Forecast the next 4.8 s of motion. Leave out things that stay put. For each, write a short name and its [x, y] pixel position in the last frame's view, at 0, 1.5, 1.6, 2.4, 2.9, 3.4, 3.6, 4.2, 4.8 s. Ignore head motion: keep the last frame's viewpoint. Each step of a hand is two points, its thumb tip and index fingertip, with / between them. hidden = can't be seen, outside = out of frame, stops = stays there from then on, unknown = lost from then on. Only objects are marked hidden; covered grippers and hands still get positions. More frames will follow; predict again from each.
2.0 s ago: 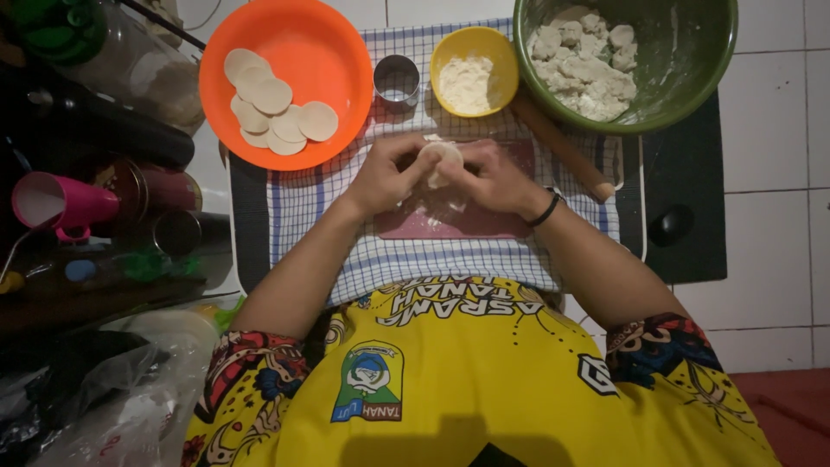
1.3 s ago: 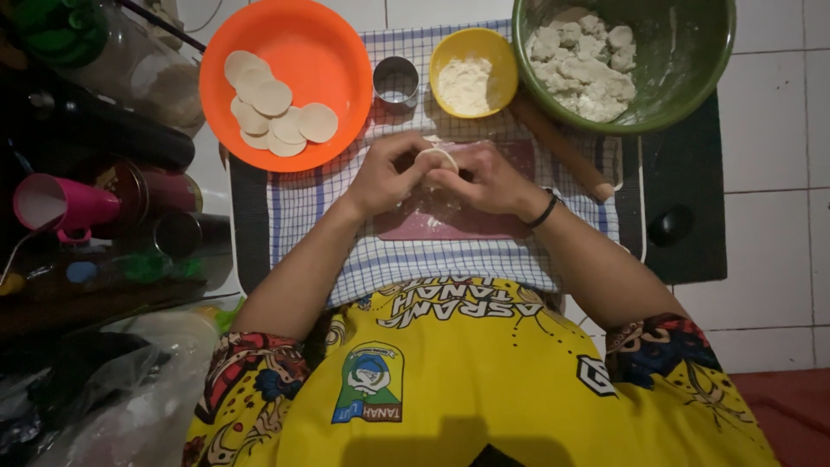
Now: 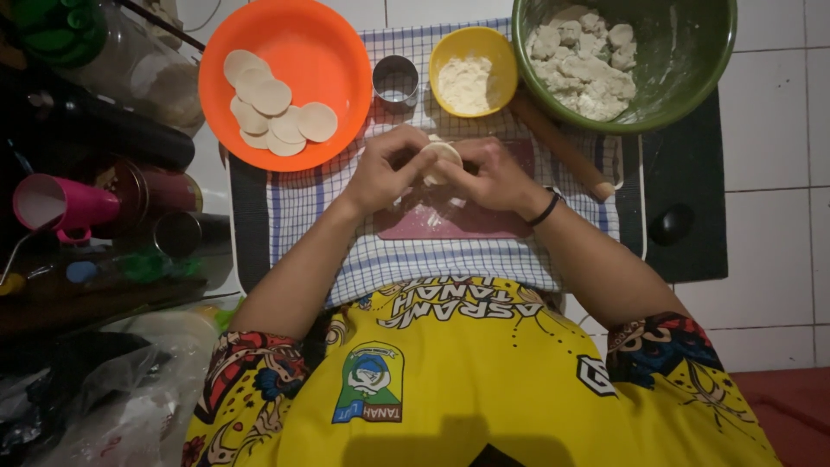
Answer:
left hand: [436, 158]/[435, 163] [434, 152]/[434, 154] [435, 150]/[438, 152] [437, 161]/[435, 155] [432, 147]/[434, 142] [434, 151]/[431, 149] [431, 150]/[430, 151] [436, 157]/[435, 149] [437, 161]/[437, 153]

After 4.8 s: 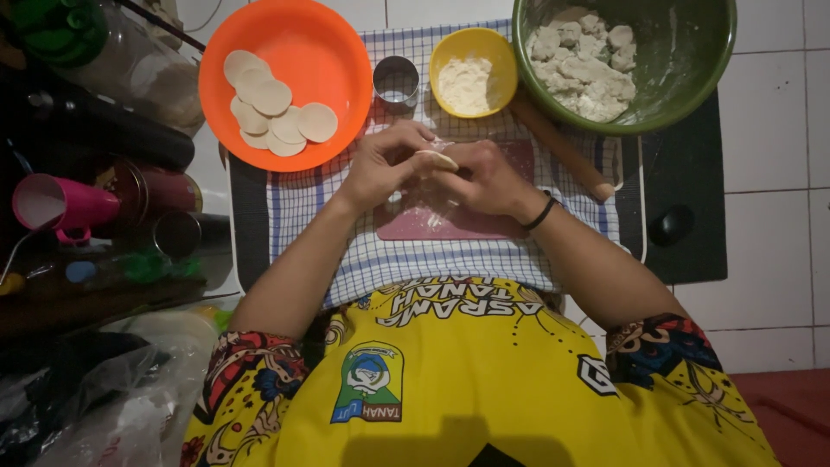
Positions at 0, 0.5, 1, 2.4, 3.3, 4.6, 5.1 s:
left hand: [437, 161]/[437, 153] [437, 157]/[434, 155] [425, 142]/[426, 138] [425, 146]/[428, 171] [432, 162]/[429, 160] [434, 151]/[428, 137] [433, 153]/[433, 144]
right hand: [428, 175]/[442, 183] [433, 169]/[448, 180] [435, 156]/[449, 172] [429, 175]/[447, 183] [422, 180]/[445, 183] [437, 153]/[444, 166] [424, 179]/[437, 179]

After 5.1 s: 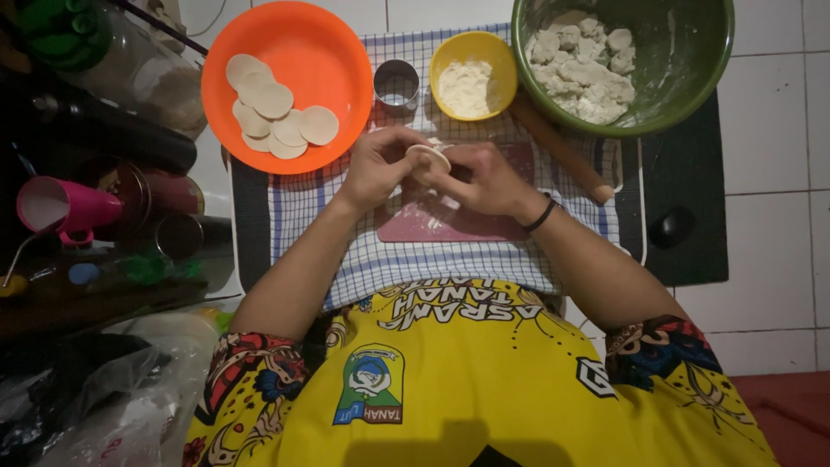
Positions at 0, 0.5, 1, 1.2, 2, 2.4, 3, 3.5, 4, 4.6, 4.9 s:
left hand: [434, 154]/[434, 145] [432, 148]/[434, 156] [427, 144]/[429, 155] [433, 151]/[426, 176] [433, 152]/[422, 182] stops
right hand: [426, 180]/[438, 180] [436, 163]/[447, 173] [436, 160]/[449, 173] [438, 167]/[446, 177] [440, 157]/[447, 172] [432, 173]/[447, 183] [436, 167]/[451, 183] [440, 163]/[455, 183] [437, 164]/[450, 185] [434, 179]/[452, 185] [432, 176]/[447, 190]

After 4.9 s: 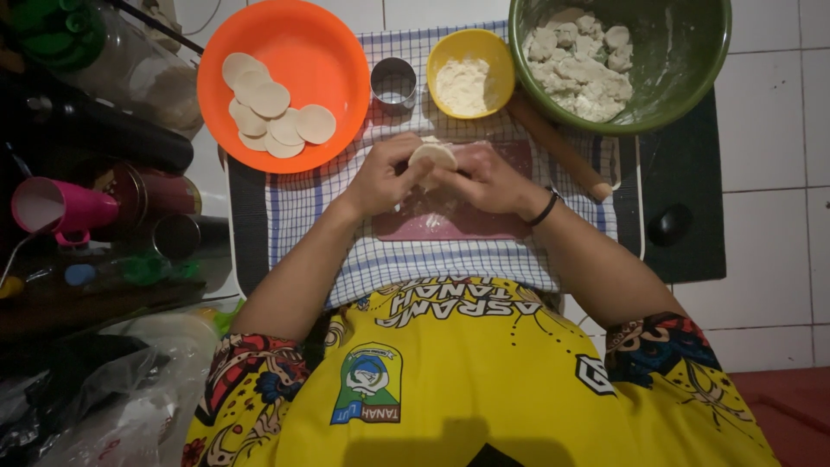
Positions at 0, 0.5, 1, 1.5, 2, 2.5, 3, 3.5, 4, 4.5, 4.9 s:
left hand: [436, 159]/[419, 179] [429, 150]/[416, 178] [431, 151]/[419, 179] [432, 157]/[424, 180] [432, 156]/[420, 180] [424, 148]/[417, 176] [424, 149]/[411, 181] [430, 151]/[417, 180] [425, 143]/[414, 178] stops
right hand: [430, 174]/[444, 188] [432, 170]/[447, 185] [439, 163]/[451, 182] [429, 182]/[446, 193] [436, 163]/[444, 179] [428, 174]/[447, 183] [436, 162]/[451, 182] [438, 155]/[443, 167] [422, 181]/[441, 188] [436, 159]/[452, 181] [432, 162]/[442, 174]

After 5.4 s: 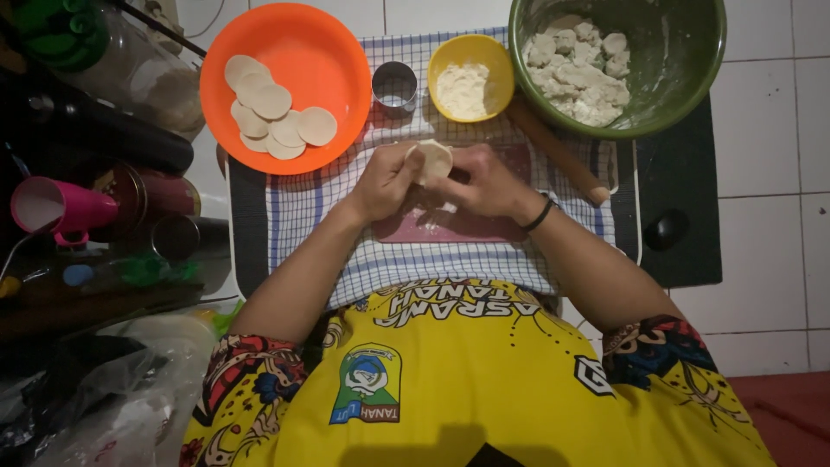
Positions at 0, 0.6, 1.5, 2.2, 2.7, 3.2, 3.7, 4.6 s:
right hand: [425, 184]/[444, 188] [434, 169]/[450, 184] [424, 182]/[443, 193] [439, 166]/[448, 184] [433, 168]/[457, 191] [440, 161]/[457, 186] [443, 155]/[455, 186] [437, 161]/[458, 185]

